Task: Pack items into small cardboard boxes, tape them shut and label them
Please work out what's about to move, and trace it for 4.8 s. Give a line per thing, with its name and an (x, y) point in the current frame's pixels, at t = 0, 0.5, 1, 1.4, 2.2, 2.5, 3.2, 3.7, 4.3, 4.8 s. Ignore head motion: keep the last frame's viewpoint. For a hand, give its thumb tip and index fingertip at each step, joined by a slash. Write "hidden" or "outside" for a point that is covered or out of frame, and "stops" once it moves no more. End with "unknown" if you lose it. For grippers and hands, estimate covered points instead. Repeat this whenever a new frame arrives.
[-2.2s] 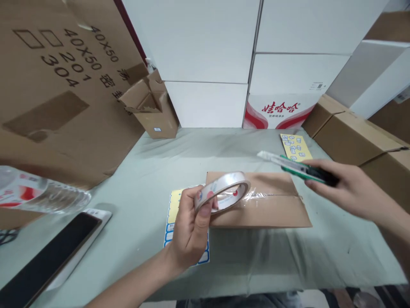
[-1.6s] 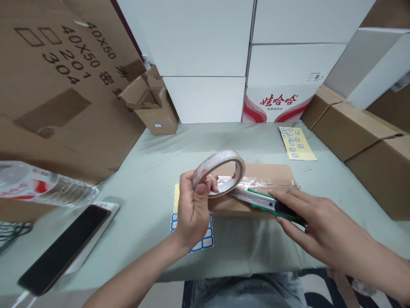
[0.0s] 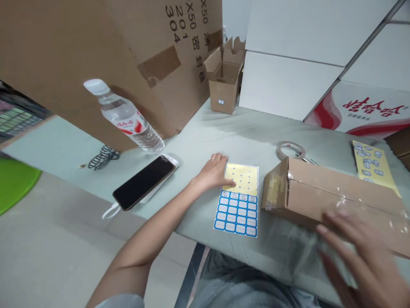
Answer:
taped small cardboard box: (333, 201) (333, 201) (333, 201) (333, 201) (333, 201) (333, 201) (301, 186) (303, 177) (303, 175) (304, 172)
blue and yellow label sheet: (238, 198) (231, 214) (227, 210) (235, 211) (233, 195) (228, 196) stops
small blue-edged label: (225, 194) (213, 217) (216, 210) (227, 214) (256, 255) (284, 260) (358, 229) (317, 230) (295, 207) (301, 212)
left hand: (234, 186)/(230, 163) (225, 189)/(226, 184) (210, 217)/(209, 224) (221, 219)/(218, 223) (210, 192)/(211, 195) (236, 184)/(235, 168) (317, 262)/(334, 230) (316, 222)/(323, 196) (316, 221)/(317, 192) (314, 241)/(309, 184)
right hand: (327, 255)/(314, 233) (253, 228)/(262, 229) (245, 213)/(262, 192) (227, 227)/(217, 217) (263, 264)/(255, 264) (292, 261)/(286, 250) outside/(365, 216) (326, 250)/(334, 261) (303, 227)/(296, 225) (323, 228)/(354, 217)

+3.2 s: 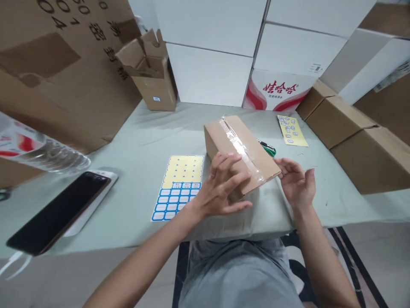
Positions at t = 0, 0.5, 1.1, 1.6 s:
taped small cardboard box: (240, 157) (241, 149) (241, 148) (241, 145)
small blue-edged label: (281, 174) (259, 186) (245, 177) (246, 178)
left hand: (253, 206)/(254, 177) (248, 178)/(249, 157) (247, 177)/(246, 156) (252, 193)/(236, 150)
right hand: (312, 168)/(281, 162) (262, 196)/(264, 200) (247, 187)/(244, 189) (258, 182)/(274, 165)

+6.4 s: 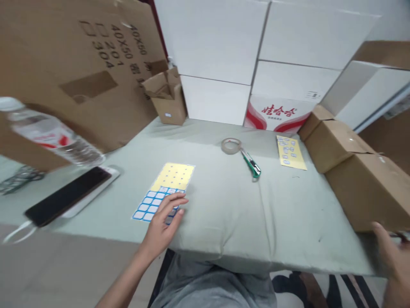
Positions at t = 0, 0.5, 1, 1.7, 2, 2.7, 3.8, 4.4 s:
green utility knife: (251, 164) (251, 164) (251, 164) (259, 146) (259, 146) hidden (250, 133) (250, 133)
small cardboard box with notched flaps: (168, 98) (168, 98) (161, 91) (159, 98) (145, 101) (225, 159) (224, 158) (241, 165)
yellow snack box: hidden hidden hidden hidden hidden (160, 80) (160, 80) (140, 119)
left hand: (181, 209)/(186, 203) (162, 162)/(168, 157) (172, 111)/(164, 90) (156, 104)/(163, 104) (117, 104)/(123, 98) (176, 158)/(185, 147) (173, 160)/(179, 153) (152, 130)/(156, 117)

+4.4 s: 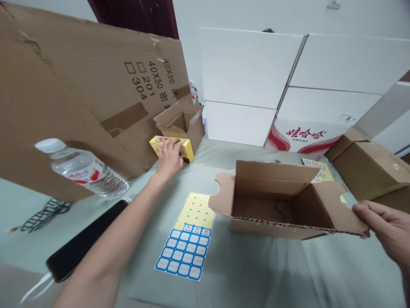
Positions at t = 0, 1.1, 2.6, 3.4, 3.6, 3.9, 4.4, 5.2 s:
clear tape roll: (254, 171) (254, 171) (254, 171) (254, 171) (254, 171) (254, 171) (256, 170) (313, 212)
green utility knife: (289, 167) (289, 167) (289, 167) (289, 167) (289, 167) (294, 174) stops
small cardboard box with notched flaps: (282, 205) (309, 232) (279, 209) (277, 217) (276, 228) (279, 227) (280, 227) (282, 225)
yellow snack box: (172, 149) (331, 151) (287, 199) hidden hidden hidden hidden hidden
left hand: (180, 158)/(184, 144) (322, 171)/(284, 132) (245, 210)/(245, 199) (241, 216)/(248, 205) (243, 223)/(251, 214) (264, 237)/(266, 218) (263, 248)/(264, 215) (281, 232)/(274, 212)
right hand: (351, 206)/(362, 229) (345, 208)/(373, 144) (310, 203)/(305, 192) (315, 219)/(306, 211) (321, 223)/(309, 216) (292, 182)/(288, 175) (268, 173)/(263, 173) (312, 217)/(298, 198)

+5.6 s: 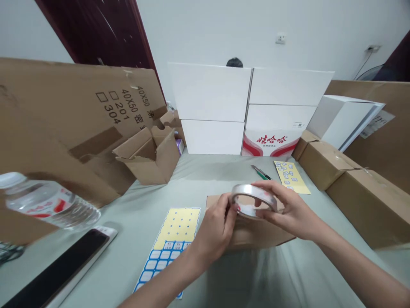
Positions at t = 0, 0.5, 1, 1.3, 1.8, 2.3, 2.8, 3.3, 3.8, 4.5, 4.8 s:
clear tape roll: (254, 201) (260, 216) (253, 214) (255, 219) (250, 220) (245, 225) (244, 219) (249, 211) (255, 208) (253, 207) (251, 209)
left hand: (235, 202)/(239, 203) (243, 216)/(248, 215) (232, 218)/(236, 224) (237, 215)/(239, 227) (229, 225)/(236, 228) (243, 225)/(238, 236) (239, 212)/(233, 212) (244, 209)/(249, 204) (243, 206)/(244, 201) (243, 208)/(243, 205) (243, 209)/(243, 200)
right hand: (256, 211)/(250, 194) (263, 220)/(253, 211) (267, 215)/(258, 209) (269, 220)/(256, 202) (267, 221)/(263, 214) (260, 225)/(247, 215) (261, 221)/(249, 213) (255, 214)/(247, 206) (253, 215)/(245, 206) (252, 216)/(241, 208) (254, 214)/(244, 205)

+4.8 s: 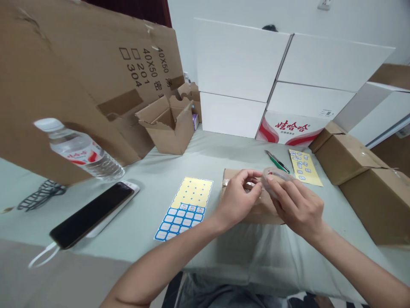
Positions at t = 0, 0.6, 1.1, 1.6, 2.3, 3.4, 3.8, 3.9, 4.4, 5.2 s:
clear tape roll: (279, 180) (288, 192) (275, 196) (284, 212) (284, 217) (285, 218) (283, 220) (283, 221) (286, 221) (288, 220)
left hand: (262, 183)/(262, 176) (261, 188)/(268, 179) (266, 200)/(261, 206) (268, 198)/(269, 195) (262, 200)/(263, 206) (270, 198)/(272, 197) (267, 197)/(270, 201) (266, 196)/(270, 201) (266, 198)/(272, 202) (267, 201)/(274, 197)
right hand: (272, 189)/(266, 179) (288, 189)/(285, 181) (276, 198)/(268, 189) (276, 192)/(268, 195) (272, 198)/(266, 202) (277, 191)/(269, 199) (276, 193)/(268, 200) (277, 192)/(269, 200) (278, 194)/(269, 202) (280, 192)/(271, 200)

